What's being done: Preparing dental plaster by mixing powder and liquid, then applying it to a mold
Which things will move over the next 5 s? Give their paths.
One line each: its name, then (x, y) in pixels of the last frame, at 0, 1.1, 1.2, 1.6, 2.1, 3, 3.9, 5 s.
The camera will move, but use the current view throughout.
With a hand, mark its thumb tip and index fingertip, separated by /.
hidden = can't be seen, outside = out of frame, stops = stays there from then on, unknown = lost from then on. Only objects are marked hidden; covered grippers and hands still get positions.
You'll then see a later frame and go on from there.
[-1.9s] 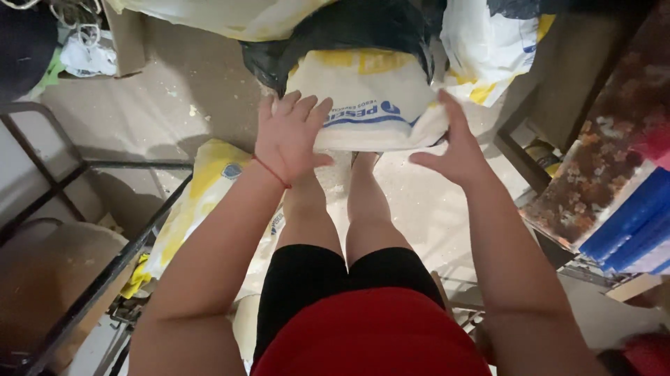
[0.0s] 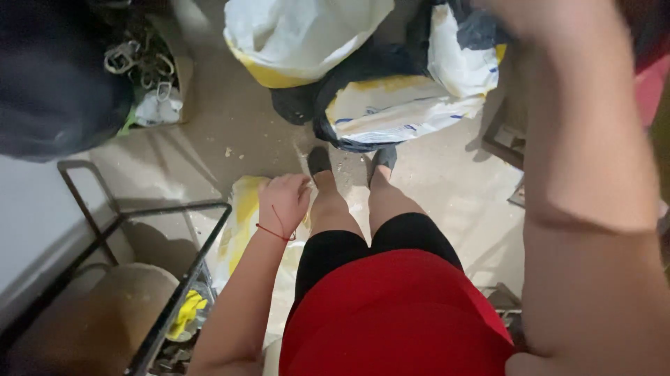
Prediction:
white and yellow Pescio plaster sack: (398, 110) (417, 106) (412, 106) (411, 105) (413, 103) (418, 108) (406, 118) (401, 111)
black-handled scissors: hidden (495, 113) (485, 110) (474, 107) (470, 110) (505, 126) (461, 144) (426, 155)
left hand: (310, 191)/(309, 180) (451, 114)/(440, 105) (449, 115)/(441, 107) (448, 112)/(436, 111) (449, 117)/(436, 113) (425, 127)/(411, 123) (426, 156)/(426, 155) (385, 194)/(396, 194)
right hand: (490, 34)/outside (497, 129)/(499, 92) (493, 126)/(490, 90) (498, 97)/(490, 94) (491, 103)/(487, 101) (507, 140)/(528, 142) (450, 148)/(474, 155) (425, 150)/(424, 172)

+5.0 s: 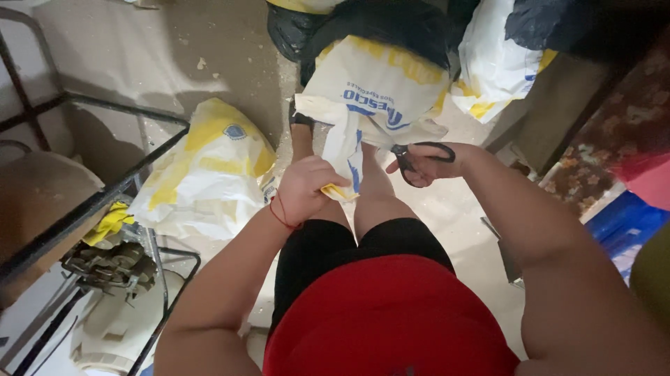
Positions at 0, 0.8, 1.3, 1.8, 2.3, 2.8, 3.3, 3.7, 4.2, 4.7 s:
white and yellow Pescio plaster sack: (375, 89) (378, 90) (381, 91) (385, 89) (371, 91) (361, 96) (353, 95) (348, 101) (351, 102) (352, 110)
black-handled scissors: (403, 153) (384, 164) (373, 149) (368, 131) (369, 166) (346, 122) (339, 123) (353, 134) (330, 155) (330, 154)
left hand: (336, 183)/(347, 187) (336, 175)/(338, 171) (345, 189)/(353, 192) (330, 195)/(336, 200) (269, 177)/(263, 173) (291, 205)/(286, 201) (275, 221)/(272, 219) (243, 199)/(237, 192) (268, 214)/(260, 201) (227, 175)/(216, 170)
right hand: (404, 147)/(394, 171) (393, 160)/(379, 186) (374, 140)/(364, 166) (365, 130)/(354, 144) (365, 182)/(379, 202) (339, 129)/(350, 153) (335, 120)/(337, 146) (347, 143)/(359, 162) (338, 142)/(310, 167) (336, 155)/(313, 160)

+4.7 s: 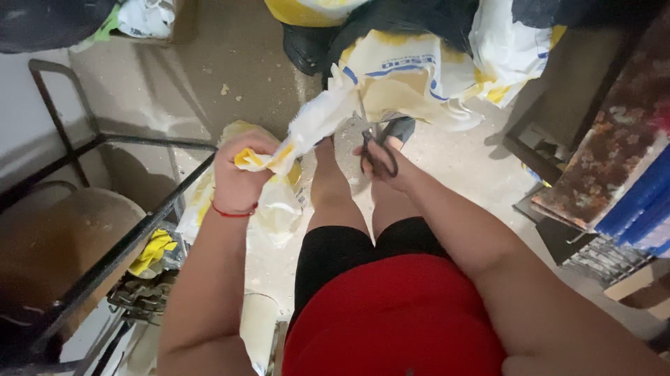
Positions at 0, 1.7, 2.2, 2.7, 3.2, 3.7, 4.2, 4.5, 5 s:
white and yellow Pescio plaster sack: (403, 78) (416, 71) (408, 74) (421, 69) (410, 76) (410, 76) hidden hidden hidden
black-handled scissors: (370, 141) (482, 51) (469, 68) (460, 108) (409, 223) outside outside outside outside
left hand: (288, 160)/(279, 156) (369, 122)/(376, 125) (344, 74)/(356, 55) (361, 118)/(374, 72) (261, 244)/(251, 220) outside outside outside outside
right hand: (374, 142)/(354, 148) (474, 57)/(487, 33) (471, 90)/(480, 56) (454, 131)/(470, 86) (412, 224)/(393, 187) outside outside outside outside

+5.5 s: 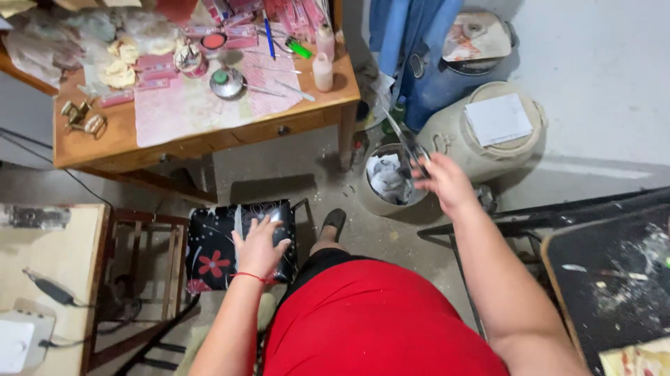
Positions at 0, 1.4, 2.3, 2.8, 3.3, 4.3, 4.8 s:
black-handled scissors: (408, 144) (329, 25) hidden hidden hidden hidden hidden
left hand: (287, 241)/(283, 223) (331, 87)/(315, 63) unknown
right hand: (424, 162)/(421, 160) (348, 30)/(354, 27) (314, 82)/(313, 78) (350, 95)/(350, 92) (460, 192)/(463, 210) outside outside

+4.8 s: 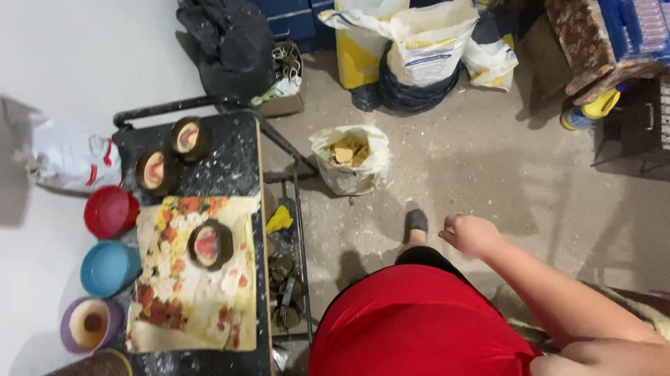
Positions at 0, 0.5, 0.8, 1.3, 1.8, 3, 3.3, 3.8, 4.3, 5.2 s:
dark plaster jar with white rim: (96, 367) (263, 183) (342, 96) (367, 35) (365, 37) (366, 49) (367, 57) (366, 36) (381, 19) (443, 29)
small clear plastic scoop cup: hidden hidden hidden hidden hidden hidden hidden (377, 19) outside (442, 53)
right hand: (442, 234)/(450, 233) (502, 157)/(505, 159) (498, 110)/(503, 113) (469, 38)/(474, 43) (375, 3)/(366, 4) (367, 77)/(365, 76) (375, 97)/(375, 96) (394, 20)/(394, 22) outside (445, 51)/(444, 58)

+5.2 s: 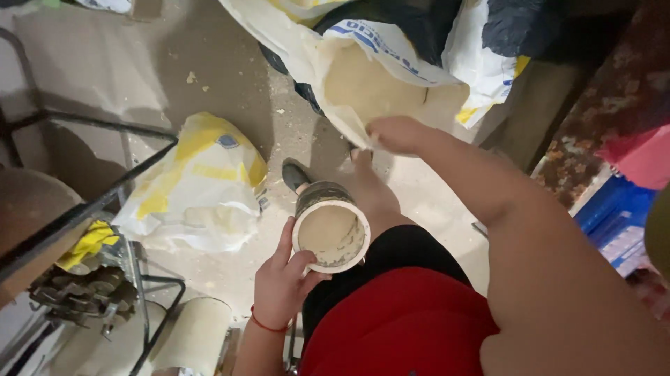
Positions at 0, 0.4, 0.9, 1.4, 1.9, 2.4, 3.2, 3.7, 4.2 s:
dark plaster jar with white rim: (330, 230) (334, 221) (332, 223) (332, 220) (340, 221) (342, 214) (340, 214) (310, 132) (361, 149)
small clear plastic scoop cup: (371, 134) (371, 110) (367, 105) hidden hidden hidden (390, 112) (400, 81) (397, 130)
left hand: (328, 271)/(309, 263) (336, 260)/(315, 254) (333, 259)/(315, 254) (333, 257)/(316, 252) (339, 256)/(322, 251) (342, 253)/(325, 245) (343, 256)/(322, 244) (319, 178)/(295, 168) (376, 197)/(350, 183)
right hand: (373, 140)/(371, 139) (362, 116)/(381, 105) (368, 123)/(374, 105) (372, 78)/(348, 65) (402, 102)/(391, 94) (369, 66)/(360, 55) (403, 117)/(392, 89) (412, 86)/(426, 53) (400, 169)/(412, 172)

